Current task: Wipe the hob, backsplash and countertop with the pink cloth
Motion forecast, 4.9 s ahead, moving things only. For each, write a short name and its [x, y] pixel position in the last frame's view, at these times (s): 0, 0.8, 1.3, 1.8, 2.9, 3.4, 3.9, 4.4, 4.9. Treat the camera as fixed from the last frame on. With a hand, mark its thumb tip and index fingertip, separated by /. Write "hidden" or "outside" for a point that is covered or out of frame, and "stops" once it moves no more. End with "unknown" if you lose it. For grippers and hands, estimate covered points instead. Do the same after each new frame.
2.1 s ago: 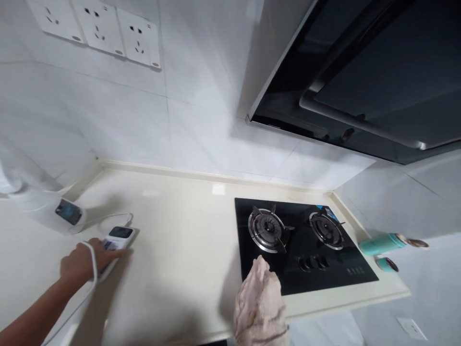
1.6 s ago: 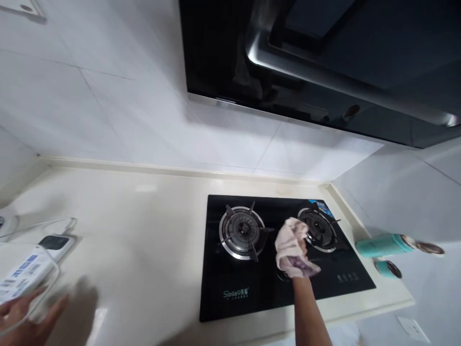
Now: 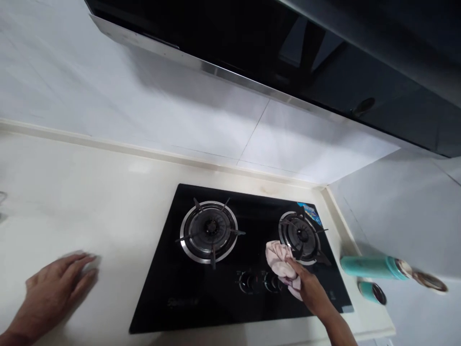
pink cloth: [283, 265] [273, 260] [256, 242] [287, 198] [257, 240] [258, 241] [296, 269] [319, 276] [286, 307]
left hand: [86, 271]/[95, 259] [95, 270]/[102, 260] [182, 206]/[183, 196] [184, 208]/[185, 199] stops
right hand: [294, 283]/[285, 260] [290, 268]/[273, 256] [261, 246]/[255, 228] [289, 197]/[293, 192] [265, 255]/[259, 237] [257, 266]/[254, 238] [306, 280]/[304, 249] [321, 282]/[326, 269] [282, 325]/[288, 302]

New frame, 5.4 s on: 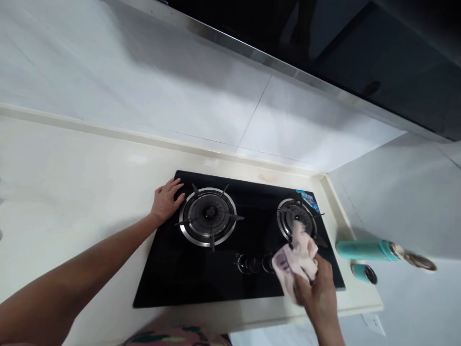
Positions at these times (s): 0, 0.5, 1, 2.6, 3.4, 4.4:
pink cloth: [296, 262] [262, 235] [253, 213] outside [247, 241] [311, 304]
left hand: [183, 193]/[185, 185] [183, 194]/[185, 186] [183, 194]/[184, 186] [106, 278]/[121, 270] [91, 297]/[107, 291] [112, 297]/[124, 294]
right hand: [293, 272]/[299, 254] [255, 238]/[258, 222] [253, 213]/[257, 201] outside/[253, 319] [234, 243]/[243, 236] [300, 302]/[313, 297]

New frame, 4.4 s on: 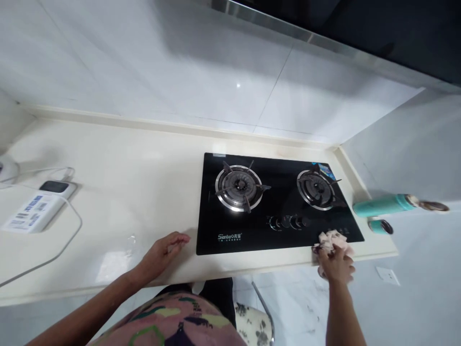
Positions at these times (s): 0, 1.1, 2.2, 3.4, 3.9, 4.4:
pink cloth: [333, 250] [216, 236] [199, 230] [171, 256] [146, 210] [166, 228]
left hand: [183, 243]/[188, 244] [174, 249]/[182, 243] [187, 257]/[190, 239] [124, 266]/[147, 274] [86, 207]/[105, 192] [125, 273]/[125, 265]
right hand: [324, 249]/[334, 245] [238, 237]/[241, 230] [211, 219]/[219, 206] [217, 226]/[218, 217] [170, 211]/[183, 181] [202, 245]/[217, 228]

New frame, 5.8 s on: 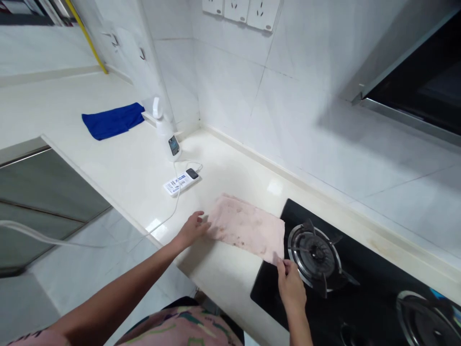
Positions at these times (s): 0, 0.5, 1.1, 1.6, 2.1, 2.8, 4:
pink cloth: [246, 228] [247, 228] [259, 237] [189, 256] [258, 232] [302, 309] [387, 257]
left hand: [210, 223]/[204, 215] [221, 219]/[221, 218] [235, 237]/[236, 228] [215, 228]/[217, 226] [212, 240]/[214, 240] [248, 219]/[250, 215] [257, 201]/[248, 194]
right hand: [280, 259]/[280, 262] [270, 249]/[273, 255] [272, 246]/[281, 241] [179, 274]/[183, 244] [248, 241]/[252, 237] [291, 327]/[293, 317] [400, 252]/[404, 254]

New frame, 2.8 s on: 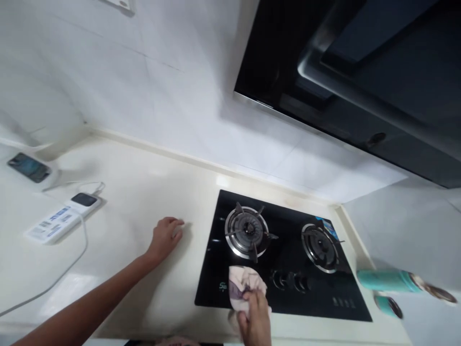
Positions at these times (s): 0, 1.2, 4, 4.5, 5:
pink cloth: [246, 288] [295, 212] [318, 161] [307, 168] [298, 175]
left hand: [181, 231]/[183, 226] [190, 208]/[181, 203] unknown
right hand: [240, 312]/[241, 301] [300, 206]/[302, 205] [289, 169]/[297, 162] unknown

